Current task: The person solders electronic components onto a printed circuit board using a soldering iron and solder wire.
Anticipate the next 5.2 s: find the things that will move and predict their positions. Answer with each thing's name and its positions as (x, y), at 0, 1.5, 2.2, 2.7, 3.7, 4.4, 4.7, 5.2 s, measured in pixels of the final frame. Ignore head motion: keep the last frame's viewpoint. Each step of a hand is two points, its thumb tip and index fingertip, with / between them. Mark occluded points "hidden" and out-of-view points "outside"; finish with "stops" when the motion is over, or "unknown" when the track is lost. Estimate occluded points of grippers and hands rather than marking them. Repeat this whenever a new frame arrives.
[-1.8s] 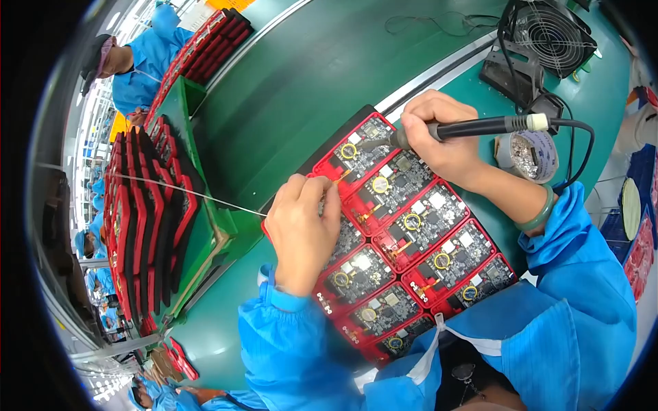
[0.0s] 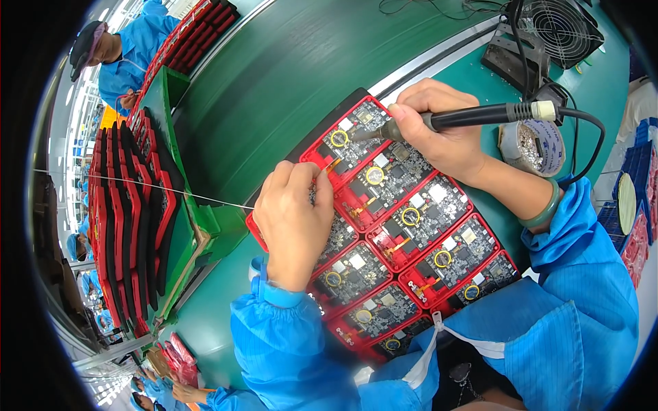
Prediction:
black-handled soldering iron: (459, 118) hidden (456, 121) (455, 121) (453, 121) (456, 118) (458, 117) (516, 91)
thin silver solder wire: (195, 195) (202, 168) (206, 155) (205, 156) (206, 159) (205, 159) (204, 156) (184, 190)
left hand: (320, 176)/(315, 177) (330, 144)/(324, 131) (339, 145)/(337, 129) (339, 144)/(339, 129) (339, 144)/(340, 131) (340, 144)/(339, 130) (339, 143)/(338, 129) (303, 144)/(302, 139)

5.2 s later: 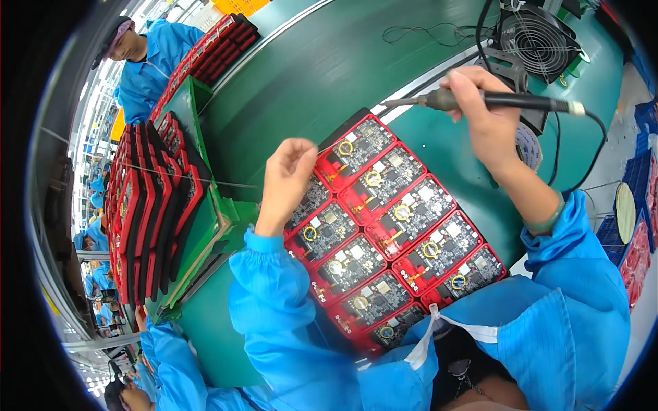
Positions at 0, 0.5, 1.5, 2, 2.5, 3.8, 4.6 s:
black-handled soldering iron: (487, 100) (565, 188) (441, 149) (440, 151) (439, 156) (435, 186) (499, 202)
thin silver solder wire: (211, 182) (200, 199) (218, 197) (219, 193) (230, 166) (210, 197) (218, 282)
left hand: (317, 150)/(316, 146) (313, 178)/(310, 174) (330, 171)/(326, 166) (336, 169)/(332, 165) (343, 164)/(342, 153) (358, 190)/(348, 187) (337, 254)/(336, 251)
right hand: (451, 79)/(446, 86) (552, 168)/(550, 168) (399, 135)/(403, 142) (397, 136)/(401, 142) (399, 142)/(402, 145) (394, 172)/(390, 157) (453, 189)/(458, 177)

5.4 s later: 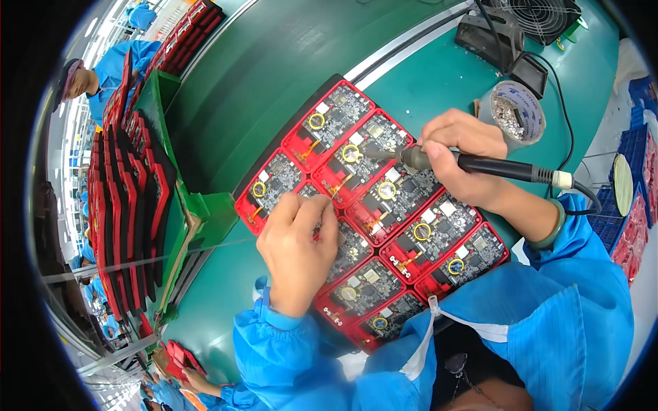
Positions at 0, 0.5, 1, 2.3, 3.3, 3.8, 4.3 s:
black-handled soldering iron: (469, 162) (468, 163) (466, 165) (465, 173) (457, 196) (450, 211) (509, 204)
thin silver solder wire: (206, 249) (209, 246) (205, 232) (204, 223) (207, 209) (204, 214) (206, 257)
left hand: (324, 208)/(323, 200) (327, 204)/(326, 201) (327, 197)/(326, 191) (330, 193)/(328, 189) (339, 183)/(337, 181) (330, 185)/(330, 179) (327, 229)/(330, 224)
right hand: (430, 145)/(428, 148) (425, 147)/(428, 151) (424, 151)/(427, 152) (423, 156)/(426, 157) (410, 176)/(418, 174) (407, 188)/(409, 185) (482, 190)/(484, 184)

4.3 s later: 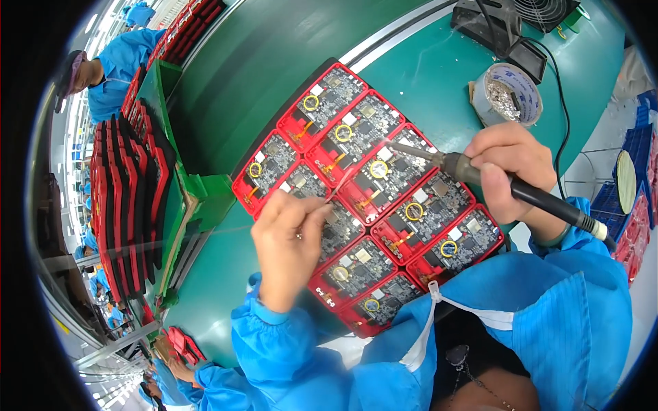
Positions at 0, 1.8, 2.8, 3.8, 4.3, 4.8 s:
black-handled soldering iron: (502, 182) (457, 145) (455, 161) (455, 157) (454, 154) (484, 116)
thin silver solder wire: (200, 235) (209, 183) (207, 188) (204, 190) (201, 191) (193, 196)
left hand: (320, 208)/(322, 202) (337, 169)/(333, 165) (337, 168)/(334, 165) (334, 174)/(331, 171) (332, 175)/(329, 172) (323, 187)/(319, 184)
right hand: (473, 167)/(476, 161) (412, 128)/(414, 129) (404, 137)/(414, 137) (405, 137)/(415, 135) (405, 135)/(415, 136) (447, 93)/(442, 105)

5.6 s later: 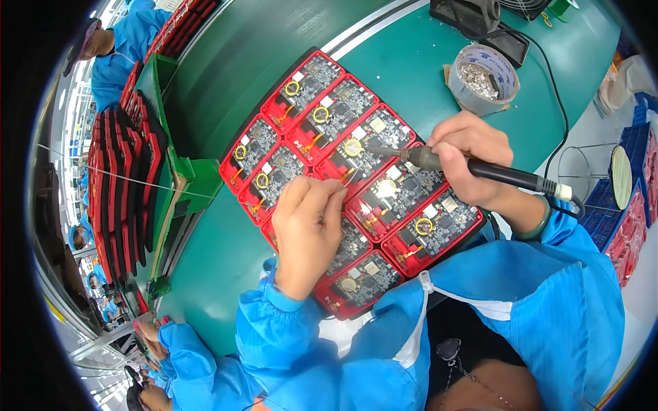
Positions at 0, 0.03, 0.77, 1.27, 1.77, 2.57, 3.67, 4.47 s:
black-handled soldering iron: (473, 166) (472, 165) (466, 160) (464, 161) (465, 161) (461, 179) (463, 171) (527, 143)
thin silver solder wire: (211, 196) (211, 195) (218, 199) (216, 198) (216, 190) (220, 181) (218, 173) (202, 200)
left hand: (338, 195)/(336, 189) (339, 194)/(337, 188) (337, 188)/(337, 180) (336, 187)/(336, 180) (338, 182)/(337, 174) (345, 167)/(344, 160) (349, 160)/(345, 147) (323, 162)/(330, 148)
right hand: (442, 148)/(443, 151) (441, 148)/(441, 150) (437, 143)/(437, 148) (434, 143)/(436, 148) (432, 143)/(435, 147) (415, 156)/(417, 153) (411, 152)/(413, 150) (513, 121)/(516, 115)

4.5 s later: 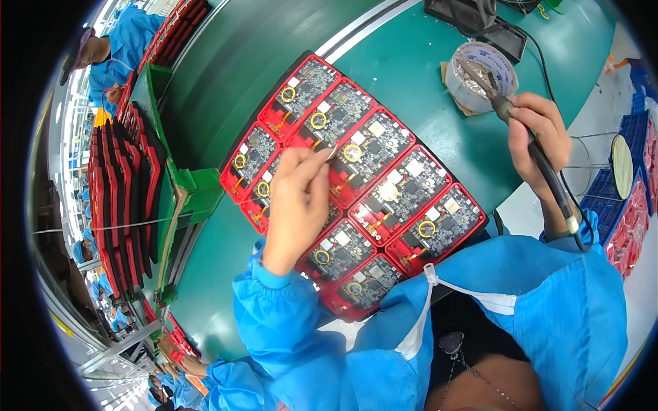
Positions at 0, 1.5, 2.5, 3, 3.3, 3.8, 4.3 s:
black-handled soldering iron: (529, 142) (476, 164) (462, 162) (463, 170) (453, 197) (495, 175) (500, 214)
thin silver solder wire: (206, 212) (216, 321) (217, 197) (217, 185) (214, 186) (216, 235) (243, 222)
left hand: (325, 167)/(331, 153) (253, 299)/(257, 303) (332, 198)/(330, 196) (342, 184)/(339, 181) (342, 187)/(338, 180) (343, 236)/(338, 235) (371, 227)/(371, 226)
right hand: (515, 119)/(518, 113) (444, 151)/(439, 147) (436, 150)/(436, 153) (431, 160)/(433, 158) (420, 184)/(422, 176) (473, 160)/(474, 160) (473, 201)/(476, 198)

